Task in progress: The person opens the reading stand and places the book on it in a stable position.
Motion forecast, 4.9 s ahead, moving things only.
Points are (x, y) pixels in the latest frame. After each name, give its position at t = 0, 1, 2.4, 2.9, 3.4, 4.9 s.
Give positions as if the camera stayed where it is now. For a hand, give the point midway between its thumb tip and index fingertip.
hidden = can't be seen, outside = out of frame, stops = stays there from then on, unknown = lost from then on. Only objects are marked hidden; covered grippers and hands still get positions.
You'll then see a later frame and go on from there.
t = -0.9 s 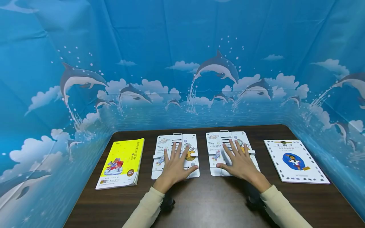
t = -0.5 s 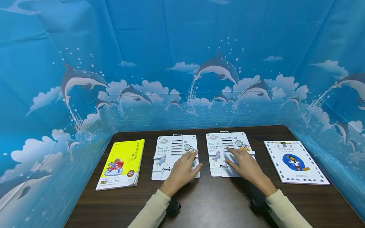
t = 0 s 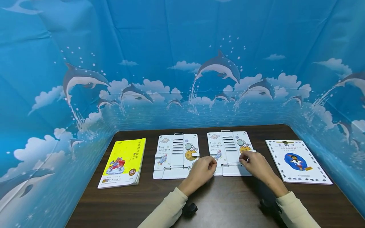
left hand: (211, 165) (219, 172) (217, 171) (211, 152) (206, 144) (207, 139)
right hand: (236, 162) (246, 172) (244, 171) (248, 153) (249, 145) (250, 139)

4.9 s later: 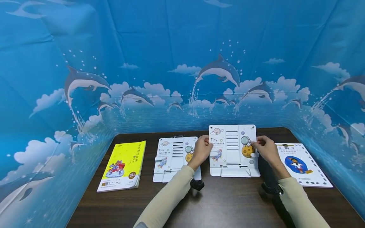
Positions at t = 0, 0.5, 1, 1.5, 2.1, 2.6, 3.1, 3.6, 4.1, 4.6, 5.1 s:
white folding reading stand with space cartoons: (233, 148) (233, 146) (232, 147) (227, 150) (218, 154) (216, 154) (216, 155) (218, 155) (220, 154) (222, 153) (227, 149)
left hand: (207, 141) (208, 139) (207, 138) (206, 132) (203, 127) (206, 125) (206, 138) (213, 152) (217, 159) (217, 159) (211, 151)
right hand: (250, 141) (253, 141) (253, 144) (246, 154) (221, 165) (212, 165) (211, 165) (217, 154) (211, 122) (215, 123) (230, 120)

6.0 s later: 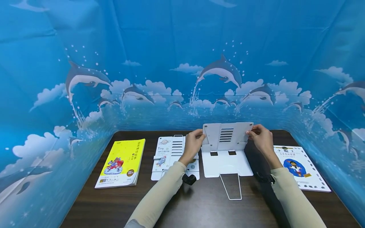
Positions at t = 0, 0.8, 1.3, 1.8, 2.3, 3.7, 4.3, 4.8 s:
white folding reading stand with space cartoons: (226, 147) (226, 146) (226, 147) (226, 146) (226, 146) (228, 154) stops
left hand: (202, 133) (202, 131) (202, 131) (202, 131) (202, 132) (203, 144) stops
right hand: (245, 130) (230, 168) (231, 200) (231, 195) (230, 168) (229, 163) (231, 162) (253, 145)

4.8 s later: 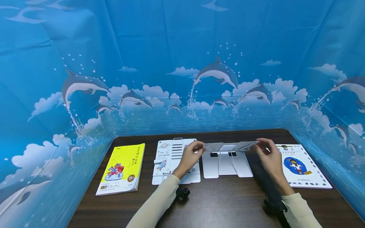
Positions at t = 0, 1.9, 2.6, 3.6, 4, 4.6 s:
white folding reading stand with space cartoons: (228, 155) (228, 150) (228, 153) (229, 152) (230, 152) (230, 144)
left hand: (202, 148) (234, 167) (215, 137) (218, 130) (211, 131) (205, 134)
right hand: (252, 144) (221, 125) (236, 142) (232, 164) (244, 160) (250, 140)

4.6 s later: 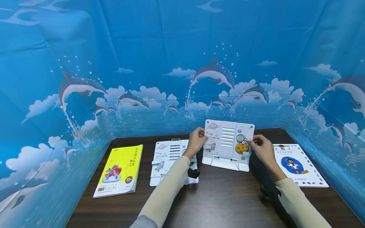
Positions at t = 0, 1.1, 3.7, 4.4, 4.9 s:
white book with blue circle illustration: (293, 165) (293, 165) (276, 171) (271, 165) (265, 154)
left hand: (203, 134) (199, 135) (254, 174) (248, 171) (241, 161)

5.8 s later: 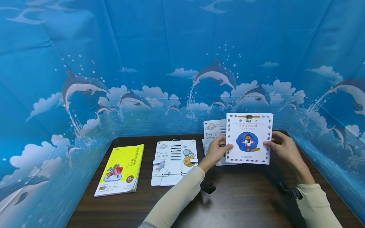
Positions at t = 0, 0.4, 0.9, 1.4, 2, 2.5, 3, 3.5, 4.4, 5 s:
white book with blue circle illustration: (249, 139) (242, 131) (234, 125) (231, 126) (229, 131) (228, 136) stops
left hand: (228, 143) (221, 137) (215, 130) (211, 131) (207, 135) (206, 139) (206, 141) (206, 142) (192, 146) (170, 161)
right hand: (262, 137) (256, 131) (248, 123) (243, 124) (242, 129) (241, 134) (241, 136) (242, 136) (227, 143) (198, 165)

